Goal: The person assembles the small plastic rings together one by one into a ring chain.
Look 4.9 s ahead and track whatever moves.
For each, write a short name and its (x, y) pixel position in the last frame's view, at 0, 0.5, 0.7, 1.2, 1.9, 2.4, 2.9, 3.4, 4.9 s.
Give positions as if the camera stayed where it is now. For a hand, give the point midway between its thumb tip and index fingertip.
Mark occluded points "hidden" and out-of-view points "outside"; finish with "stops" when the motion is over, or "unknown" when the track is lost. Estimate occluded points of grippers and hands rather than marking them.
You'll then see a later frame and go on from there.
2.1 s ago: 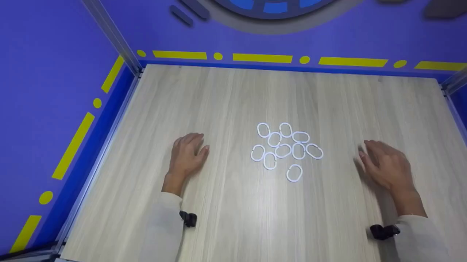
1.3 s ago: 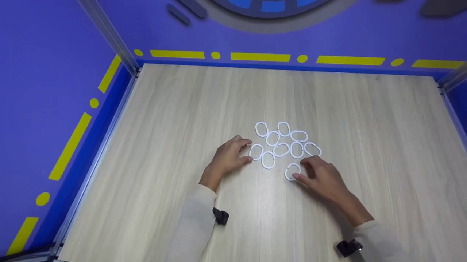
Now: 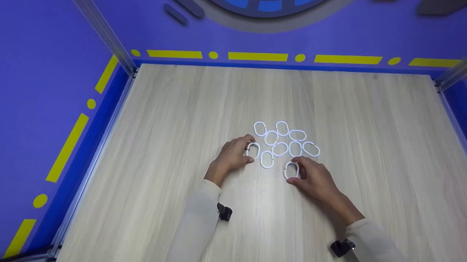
white plastic ring: (252, 151) (251, 151) (250, 150) (249, 154) (263, 162) (270, 170) (271, 173) (270, 174) (261, 180)
white plastic ring: (291, 170) (296, 165) (296, 166) (294, 167) (292, 165) (284, 163) (277, 166) (280, 164) (277, 172)
left hand: (256, 154) (254, 149) (251, 148) (254, 149) (265, 159) (272, 165) (274, 167) (273, 165) (273, 173)
right hand: (293, 174) (298, 166) (300, 164) (298, 166) (297, 166) (289, 164) (284, 168) (284, 162) (313, 156)

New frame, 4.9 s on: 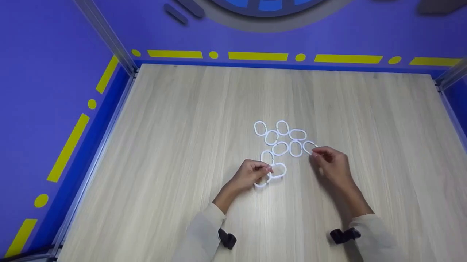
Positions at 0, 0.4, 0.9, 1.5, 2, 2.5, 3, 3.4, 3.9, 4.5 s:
white plastic ring: (261, 180) (261, 180) (261, 180) (261, 180) (261, 180) (261, 180) (262, 181) (262, 181) (249, 182) (254, 187)
white plastic ring: (277, 171) (277, 171) (277, 171) (277, 171) (277, 172) (276, 172) (277, 173) (277, 174) (262, 173) (262, 177)
white plastic ring: (311, 148) (311, 148) (312, 148) (308, 152) (289, 164) (290, 166) (284, 169) (283, 171) (277, 169) (275, 171)
left hand: (274, 173) (273, 173) (273, 174) (274, 174) (273, 174) (274, 174) (274, 174) (273, 176) (260, 176) (273, 169)
right hand: (314, 156) (318, 153) (318, 154) (314, 155) (293, 160) (291, 160) (284, 162) (282, 164) (286, 170) (284, 173)

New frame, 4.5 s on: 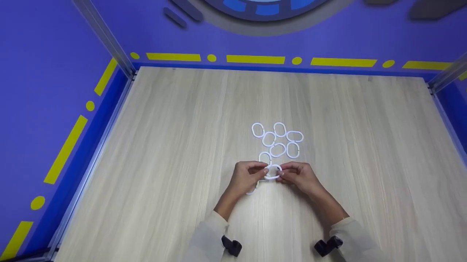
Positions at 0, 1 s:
white plastic ring: (273, 172) (264, 174)
white plastic ring: (265, 159) (285, 164)
left hand: (270, 170) (261, 173)

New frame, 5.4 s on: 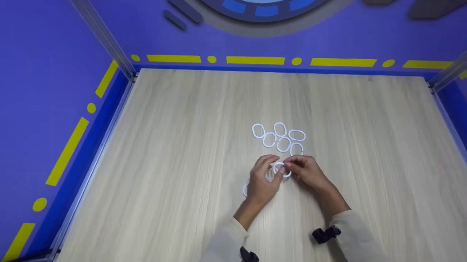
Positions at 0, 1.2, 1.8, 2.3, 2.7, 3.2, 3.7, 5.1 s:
white plastic ring: (247, 190) (239, 182) (242, 182) (242, 181) (240, 181) hidden hidden hidden
white plastic ring: (296, 149) (296, 149) (296, 149) (296, 149) (296, 149) (297, 150) (299, 154) (295, 163)
left hand: (282, 165) (282, 178) (285, 182) (283, 183) (279, 180) (275, 177) stops
right hand: (287, 167) (285, 170) (285, 170) (286, 172) (291, 163) (300, 154) (300, 159) (299, 162)

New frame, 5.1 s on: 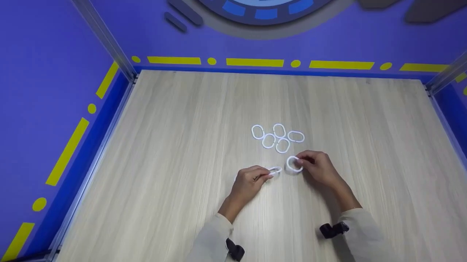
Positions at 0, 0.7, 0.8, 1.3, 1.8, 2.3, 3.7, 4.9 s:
white plastic ring: (294, 164) (282, 167) (280, 168) (288, 167) (290, 168) (289, 170) (285, 175) (285, 176)
white plastic ring: (296, 137) (296, 137) (296, 137) (296, 137) (296, 137) (296, 137) (296, 137) (300, 148)
left hand: (274, 177) (274, 177) (273, 177) (274, 178) (265, 170) (279, 174) (282, 176) (282, 177)
right hand: (298, 163) (289, 170) (287, 170) (289, 165) (293, 165) (292, 166) (307, 144) (303, 147)

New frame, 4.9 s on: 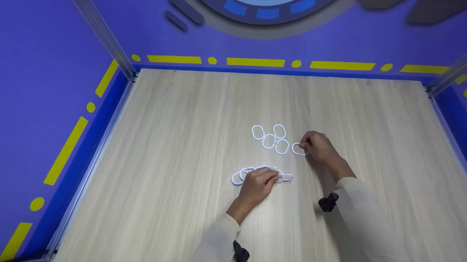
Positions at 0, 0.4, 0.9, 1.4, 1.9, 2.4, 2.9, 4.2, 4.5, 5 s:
white plastic ring: (239, 178) (239, 178) (239, 178) (239, 178) (239, 178) (236, 176) (230, 173) (226, 169) stops
white plastic ring: (247, 173) (247, 173) (247, 173) (247, 173) (247, 173) (244, 172) (236, 172) stops
white plastic ring: (260, 167) (260, 167) hidden hidden hidden hidden hidden (248, 172) stops
white plastic ring: (276, 172) (275, 173) (276, 174) (276, 175) (276, 177) (273, 172) (269, 171) (261, 169) stops
white plastic ring: (300, 148) (299, 159) (294, 166) (288, 169) (294, 168) (299, 173) (300, 172) (290, 176) stops
white plastic ring: (282, 146) (282, 146) (282, 146) (282, 146) (282, 146) (282, 146) (282, 146) (282, 146) (282, 147) (299, 151)
left hand: (282, 178) (282, 177) (281, 177) (280, 176) (281, 176) (278, 173) (268, 170) (288, 183) stops
right hand: (303, 148) (302, 157) (298, 167) (293, 168) (299, 166) (300, 169) (301, 170) (291, 168) (293, 154) (301, 159)

